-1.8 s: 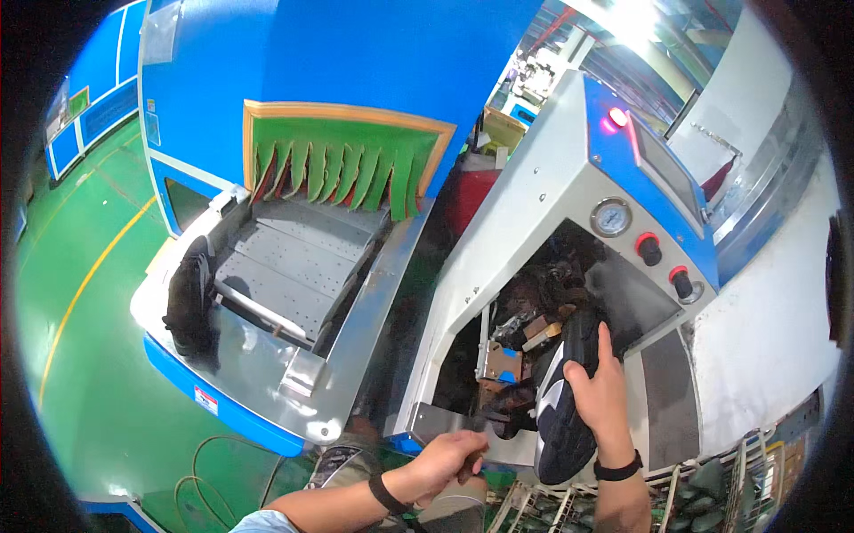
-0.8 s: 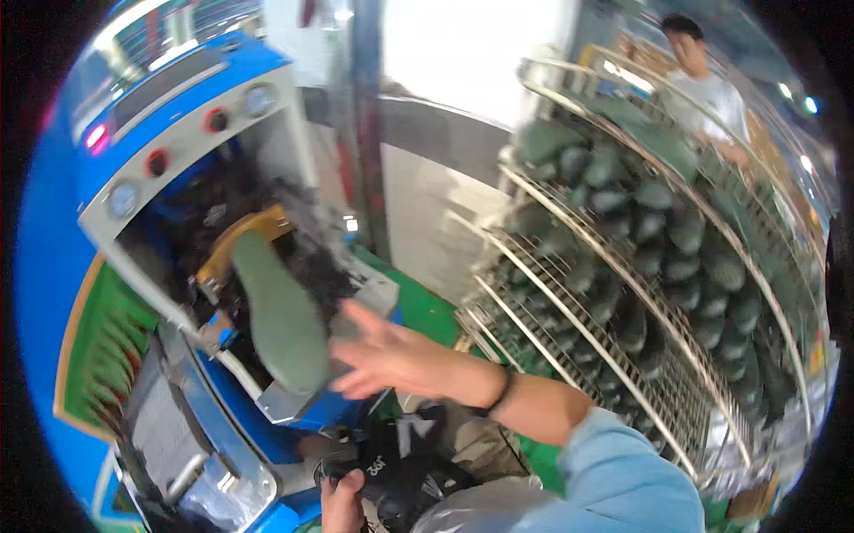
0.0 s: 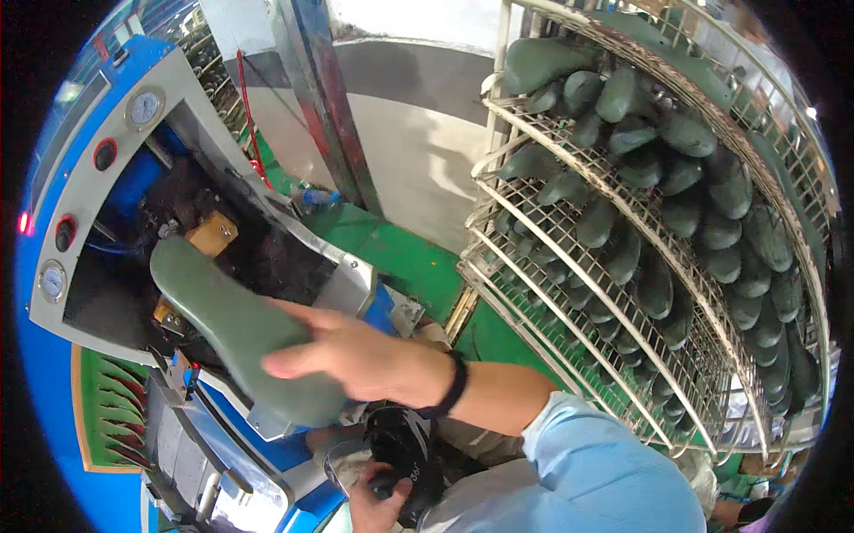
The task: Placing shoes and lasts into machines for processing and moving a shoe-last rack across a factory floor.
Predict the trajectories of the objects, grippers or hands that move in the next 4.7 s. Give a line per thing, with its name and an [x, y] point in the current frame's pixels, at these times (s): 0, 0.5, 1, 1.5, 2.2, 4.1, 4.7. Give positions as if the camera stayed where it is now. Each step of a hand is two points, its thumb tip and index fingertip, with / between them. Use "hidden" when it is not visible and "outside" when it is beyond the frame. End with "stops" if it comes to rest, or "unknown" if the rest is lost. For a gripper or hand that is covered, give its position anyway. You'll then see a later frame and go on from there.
black sneaker with white logo: [400, 460] [395, 442] [346, 503] [198, 526] hidden hidden hidden
green plastic shoe last: [244, 333] [540, 344] hidden hidden hidden hidden hidden
black sneaker with white logo: hidden hidden hidden hidden hidden [145, 478] [397, 481]
left hand: [405, 482]/[390, 467] [392, 477]/[384, 466] outside outside unknown
right hand: [267, 368]/[249, 320] [552, 355]/[538, 368] [555, 313]/[551, 309] [502, 318]/[511, 327] [370, 400]/[373, 401] [359, 495]/[331, 436] [400, 465]/[369, 423]

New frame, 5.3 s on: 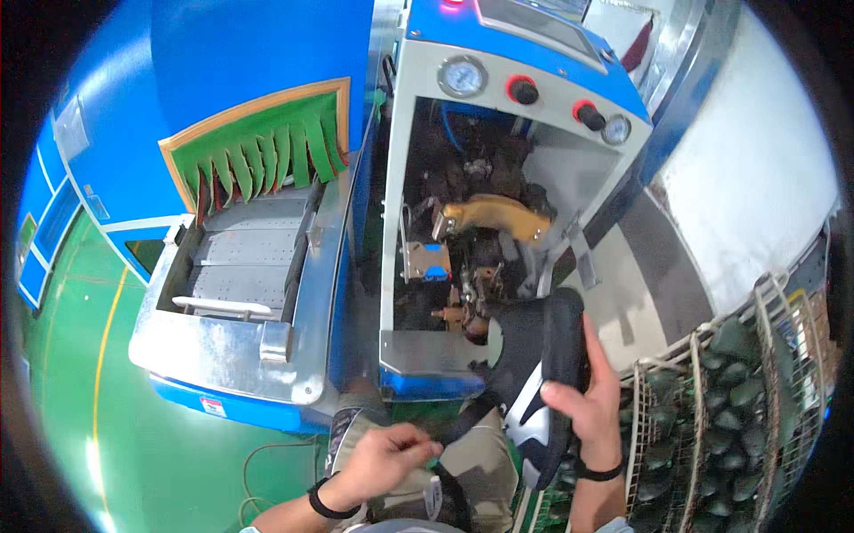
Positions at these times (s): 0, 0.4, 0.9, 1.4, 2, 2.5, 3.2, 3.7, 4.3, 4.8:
black sneaker with white logo: [536, 384] [548, 282] [530, 279] [547, 296] [466, 463] [446, 468] [475, 478] [459, 487] [183, 313] [180, 314]
green plastic shoe last: [494, 344] hidden hidden hidden [523, 302] [553, 436] outside hidden hidden hidden
left hand: [442, 454]/[437, 456] [477, 367]/[467, 383] [462, 345]/[465, 362] [487, 394]/[487, 410] [468, 457]/[453, 448] [422, 446]/[418, 444] [477, 485]/[471, 461] [447, 507]/[438, 482] [191, 346]/[182, 342] [272, 213]/[260, 209]
right hand: [550, 388]/[580, 317] [545, 262]/[559, 205] [521, 241]/[536, 193] [543, 278]/[577, 213] [575, 358]/[549, 330] [559, 497]/[576, 462] outside outside [480, 447]/[495, 431] [474, 442]/[494, 420]

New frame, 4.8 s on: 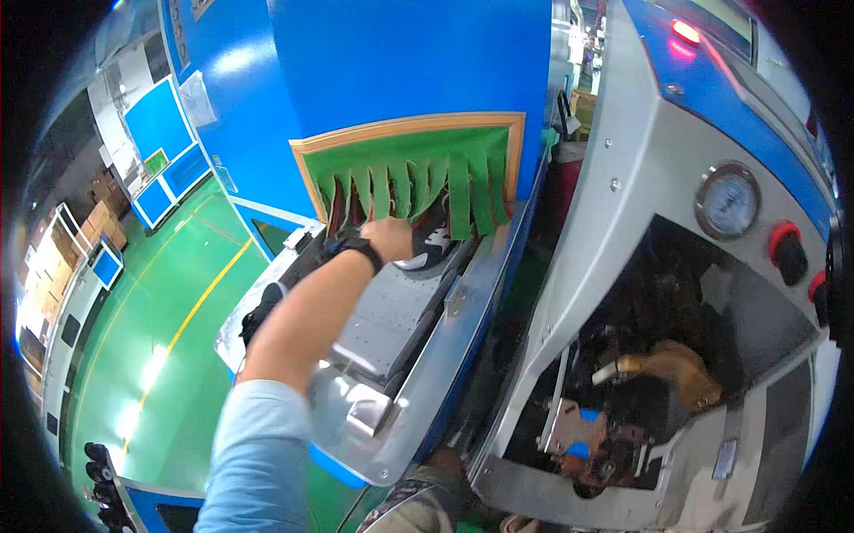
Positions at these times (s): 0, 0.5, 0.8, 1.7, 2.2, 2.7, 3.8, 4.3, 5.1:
black sneaker with white logo: [424, 248] [413, 255] [376, 271] outside outside [689, 479] outside outside outside
green plastic shoe last: hidden hidden hidden hidden outside hidden [656, 454] [656, 454] outside
left hand: [409, 256]/[397, 246] [443, 265]/[411, 243] [390, 271]/[389, 266] outside outside outside outside outside outside
right hand: outside outside outside outside outside [678, 466]/[716, 379] outside/[706, 530] outside outside

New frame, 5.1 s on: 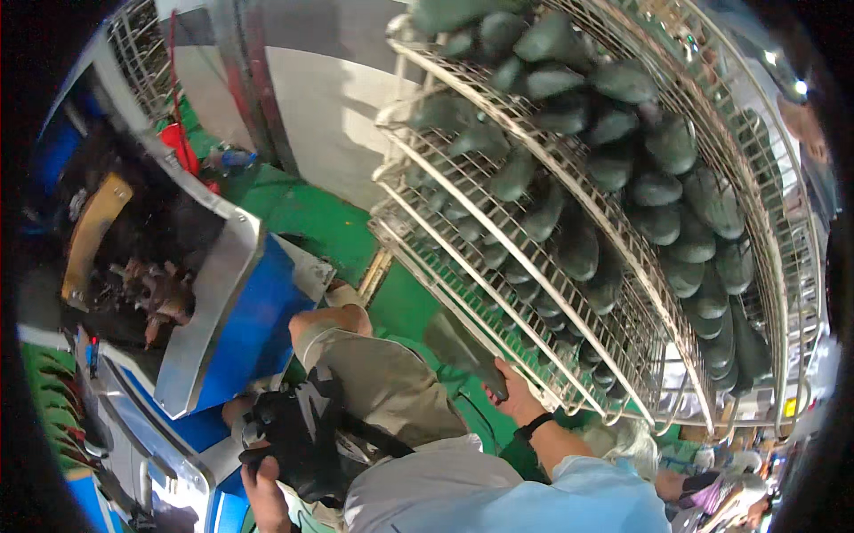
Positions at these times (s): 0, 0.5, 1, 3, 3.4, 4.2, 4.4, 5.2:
black sneaker with white logo: [300, 433] [319, 422] outside hidden hidden hidden hidden hidden
green plastic shoe last: [463, 350] [495, 327] hidden hidden hidden hidden hidden hidden
black sneaker with white logo: [86, 450] [86, 450] [86, 450] [86, 450] [86, 450] [152, 481] [230, 421] [176, 352]
green plastic shoe last: hidden hidden hidden hidden hidden [112, 481] [163, 421] [123, 402]
left hand: [262, 459]/[263, 442] [299, 451]/[282, 439] unknown
right hand: [494, 361]/[482, 373] [503, 343]/[490, 344] [457, 300]/[453, 304] [307, 323]/[312, 319] [339, 310]/[341, 312] [247, 447]/[215, 417] [253, 425]/[223, 378] [189, 348]/[152, 249]

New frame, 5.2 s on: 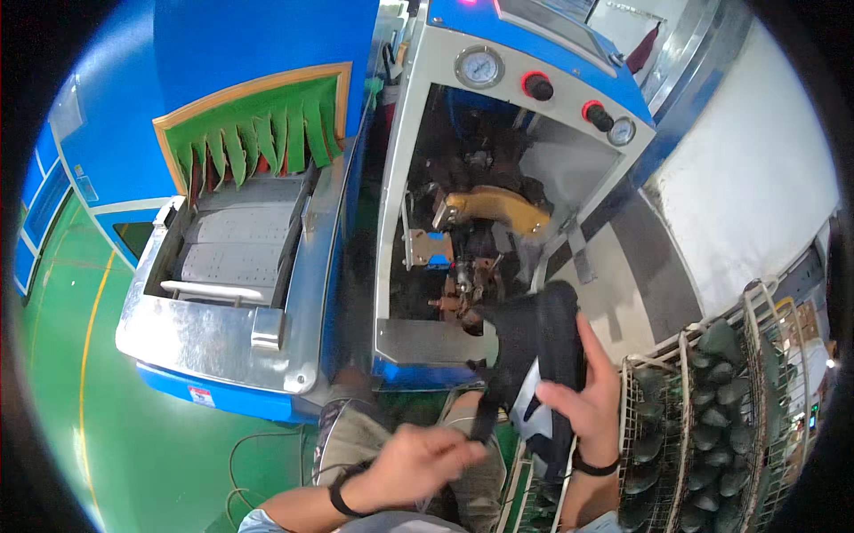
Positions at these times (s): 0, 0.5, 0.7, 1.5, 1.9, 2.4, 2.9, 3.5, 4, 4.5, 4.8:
black sneaker with white logo: [536, 373] [540, 275] [528, 266] [541, 281] [505, 438] [417, 458] [461, 471] [481, 468] [364, 411] [168, 311] [164, 316]
green plastic shoe last: [488, 346] hidden hidden hidden [556, 301] [552, 309] outside hidden hidden hidden hidden
left hand: [484, 466]/[464, 475] [477, 353]/[473, 373] [461, 343]/[459, 360] [442, 361]/[445, 377] [396, 371]/[435, 394] [406, 441]/[408, 425] [453, 463]/[446, 444] [462, 489]/[459, 462] [283, 416]/[296, 387] [167, 324]/[152, 321] [278, 194]/[252, 212]
right hand: [550, 384]/[571, 316] [523, 258]/[532, 196] [512, 248]/[520, 192] [513, 264]/[561, 197] [500, 483]/[526, 445] [513, 339]/[525, 283] outside outside outside [454, 439]/[470, 414] [456, 433]/[462, 413]

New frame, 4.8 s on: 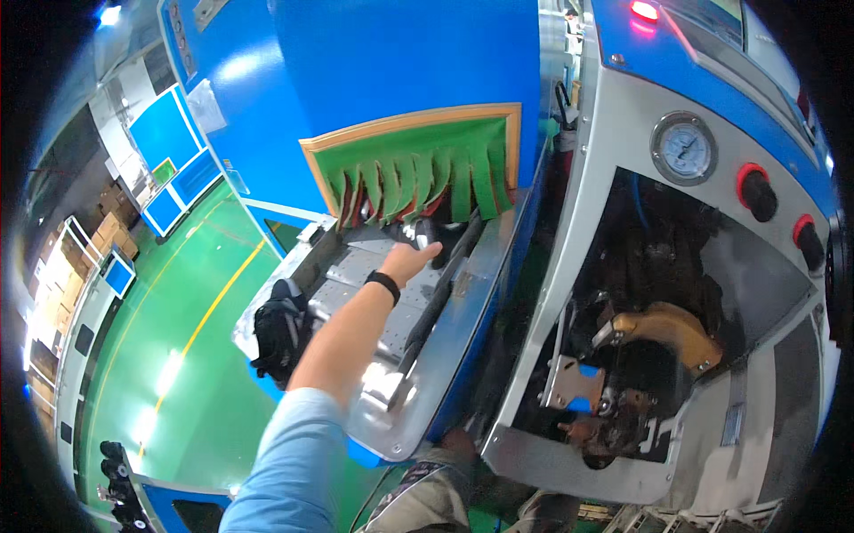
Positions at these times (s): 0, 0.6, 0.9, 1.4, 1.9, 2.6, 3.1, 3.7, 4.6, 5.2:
black sneaker with white logo: [424, 237] [375, 327] [494, 499] outside outside [684, 441] [674, 422] outside outside outside
green plastic shoe last: hidden hidden [485, 475] outside outside hidden hidden [659, 431] outside outside
left hand: [431, 245]/[403, 255] [340, 385]/[341, 341] outside/[399, 513] outside outside outside outside outside outside/[442, 524] outside
right hand: [527, 532]/[545, 516] outside/[518, 513] outside/[543, 518] outside outside/[621, 530] [666, 410]/[703, 333] [662, 377]/[714, 312] outside outside outside

